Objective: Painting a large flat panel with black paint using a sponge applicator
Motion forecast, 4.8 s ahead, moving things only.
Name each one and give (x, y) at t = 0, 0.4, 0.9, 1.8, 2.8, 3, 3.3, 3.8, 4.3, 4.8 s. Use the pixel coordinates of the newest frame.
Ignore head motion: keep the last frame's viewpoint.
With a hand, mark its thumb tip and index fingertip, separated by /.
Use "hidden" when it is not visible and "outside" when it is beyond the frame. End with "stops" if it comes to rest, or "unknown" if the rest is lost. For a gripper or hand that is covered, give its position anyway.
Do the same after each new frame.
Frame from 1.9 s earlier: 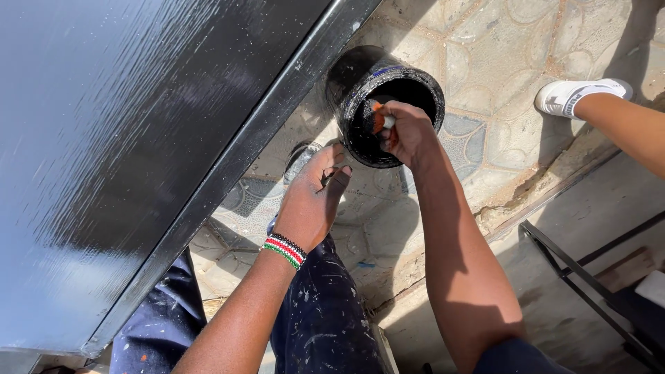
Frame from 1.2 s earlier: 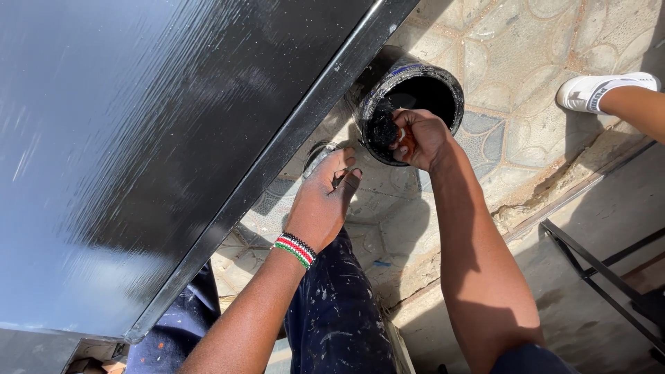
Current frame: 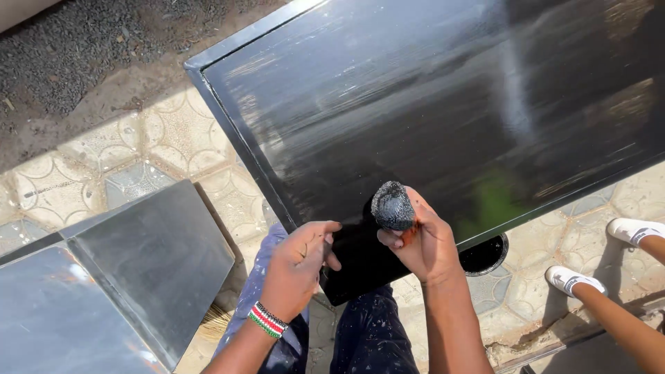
orange sponge applicator with black tip: (395, 211) (316, 123) (336, 130) (408, 84) (216, 150) (418, 58) (271, 128) (476, 23) (185, 129) (385, 42)
left hand: (328, 244)/(340, 229) (209, 179)/(220, 170) (168, 140)/(175, 131) (150, 134)/(155, 124) (117, 114)/(140, 110) (122, 120)/(143, 120) (131, 110)/(152, 109) (134, 101)/(156, 102) (106, 78)/(137, 85) (119, 83)/(149, 87)
right hand: (412, 207)/(391, 187) (315, 125)/(315, 117) (340, 132)/(334, 130) (409, 82)/(408, 75) (216, 146)/(215, 143) (425, 57)/(422, 50) (269, 127)/(268, 122) (480, 18)/(480, 8) (184, 135)/(180, 133) (388, 37)/(389, 27)

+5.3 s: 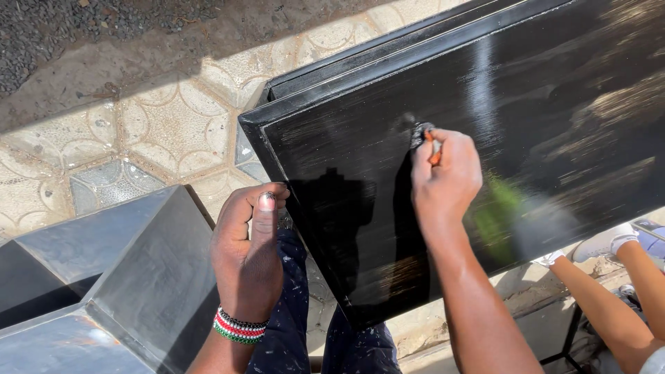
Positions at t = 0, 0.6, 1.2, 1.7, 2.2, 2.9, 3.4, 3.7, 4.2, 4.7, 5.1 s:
orange sponge applicator with black tip: (426, 142) (287, 204) (509, 319) (567, 331) (561, 327) (499, 313) (428, 217) (420, 213) (433, 236) stops
left hand: (269, 198)/(287, 195) (268, 209)/(286, 202) (535, 336)/(505, 326) (600, 334)/(576, 321) (590, 362)/(574, 350) (476, 355)/(478, 352) (447, 275)/(441, 263) (438, 273)/(431, 261) (430, 273)/(428, 264) (423, 273)/(424, 265) (419, 274)/(424, 266)
right hand: (432, 146)/(430, 138) (281, 215)/(289, 201) (525, 314)/(515, 307) (580, 329)/(569, 315) (567, 321)/(552, 306) (506, 314)/(496, 306) (431, 221)/(429, 212) (426, 213)/(425, 209) (439, 235)/(433, 228) stops

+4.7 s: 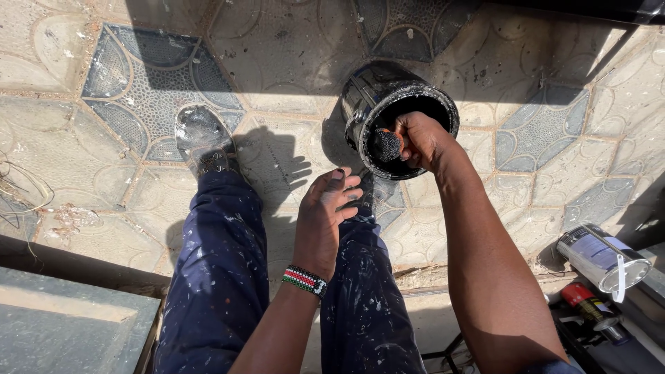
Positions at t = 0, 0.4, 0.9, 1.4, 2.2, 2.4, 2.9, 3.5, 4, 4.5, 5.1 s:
orange sponge applicator with black tip: (389, 144) (388, 146) (401, 160) (407, 176) (485, 174) (507, 179) outside outside outside outside outside
open black paint can: (401, 119) (401, 119) (401, 119) (401, 119) (438, 148) (450, 147) (458, 165) stops
left hand: (341, 171)/(352, 169) (332, 168)/(351, 168) (330, 161)/(348, 166) (353, 172)/(364, 176) (458, 157)/(419, 150) (436, 187)/(434, 161) (618, 274)/(586, 244) outside outside outside outside
right hand: (399, 134)/(399, 136) (397, 135)/(397, 138) (413, 153)/(408, 149) (418, 170)/(411, 159) (498, 176)/(494, 163) (522, 183)/(518, 172) outside outside outside outside outside

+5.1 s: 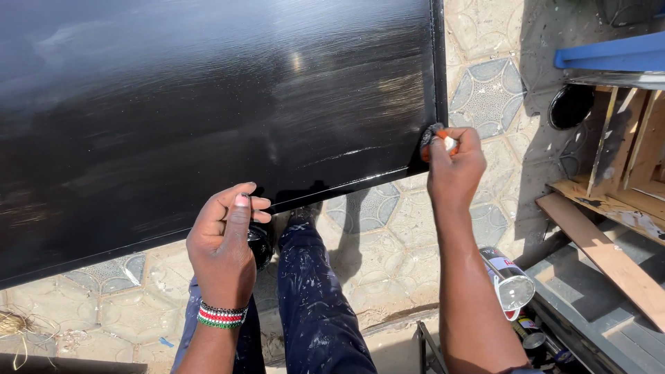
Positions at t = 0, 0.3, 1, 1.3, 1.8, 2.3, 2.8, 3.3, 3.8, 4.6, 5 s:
orange sponge applicator with black tip: (437, 142) (308, 170) (415, 135) (336, 149) (411, 118) (481, 74) (243, 243) (243, 299) (273, 229) (332, 225) (307, 205)
open black paint can: (260, 246) (260, 246) (260, 246) (260, 246) (260, 246) (260, 246) (260, 246) (260, 246) (232, 229) (285, 233) (285, 233)
left hand: (244, 199)/(252, 189) (242, 197)/(251, 181) (255, 224)/(267, 208) (276, 224)/(292, 213) (265, 210)/(280, 199) (251, 211)/(269, 201) (187, 280)/(204, 279) (165, 324)/(177, 330) (210, 236)/(208, 229) (270, 262)/(268, 249) (278, 261)/(275, 243)
right hand: (437, 140)/(439, 137) (310, 177)/(311, 202) (418, 140)/(416, 133) (333, 153)/(331, 147) (411, 118)/(409, 109) (485, 71)/(487, 62) (243, 242)/(244, 235) (235, 303)/(241, 288) (271, 228)/(275, 232) (331, 228)/(338, 226) (309, 210)/(310, 200)

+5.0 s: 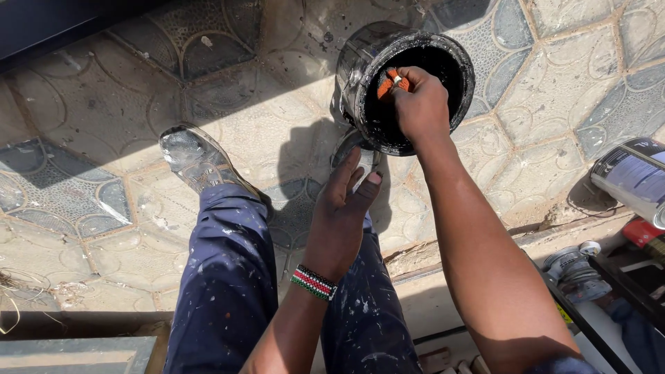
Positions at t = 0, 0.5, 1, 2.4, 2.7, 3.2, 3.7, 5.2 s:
orange sponge applicator with black tip: (393, 84) (388, 88) (393, 103) (567, 261) hidden hidden hidden hidden
left hand: (377, 182)/(357, 150) (367, 175)/(354, 150) (351, 170)/(347, 150) (202, 326)/(242, 262) unknown
right hand: (399, 92)/(398, 73) (395, 93)/(393, 89) (403, 94)/(398, 89) (639, 234)/(572, 223) unknown

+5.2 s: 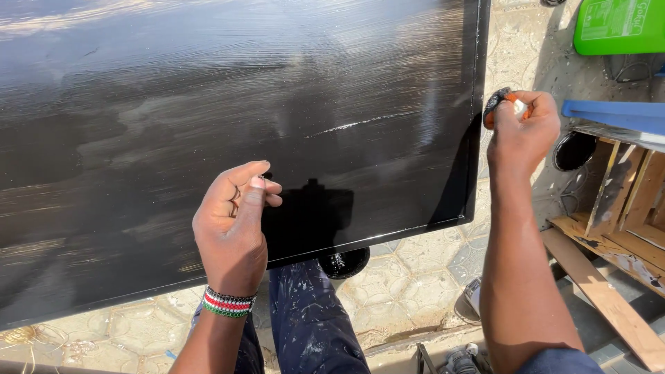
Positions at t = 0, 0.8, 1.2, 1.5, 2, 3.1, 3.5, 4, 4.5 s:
orange sponge applicator with black tip: (503, 108) (321, 130) (500, 88) (281, 103) (503, 164) (344, 236) (340, 240) (329, 259) (327, 267)
left hand: (259, 183)/(266, 167) (291, 189)/(298, 172) (273, 183)/(282, 166) (288, 188)/(295, 168) (309, 234)/(317, 223) (326, 271)/(323, 260) (322, 268)/(322, 255) (314, 267)/(313, 257) (299, 282)/(308, 273)
right hand: (508, 104)/(510, 102) (317, 139)/(317, 125) (490, 88)/(495, 82) (284, 118)/(282, 106) (513, 160)/(514, 162) (345, 238)/(347, 234) (348, 241)/(345, 239) (338, 257)/(336, 250) (331, 260)/(332, 257)

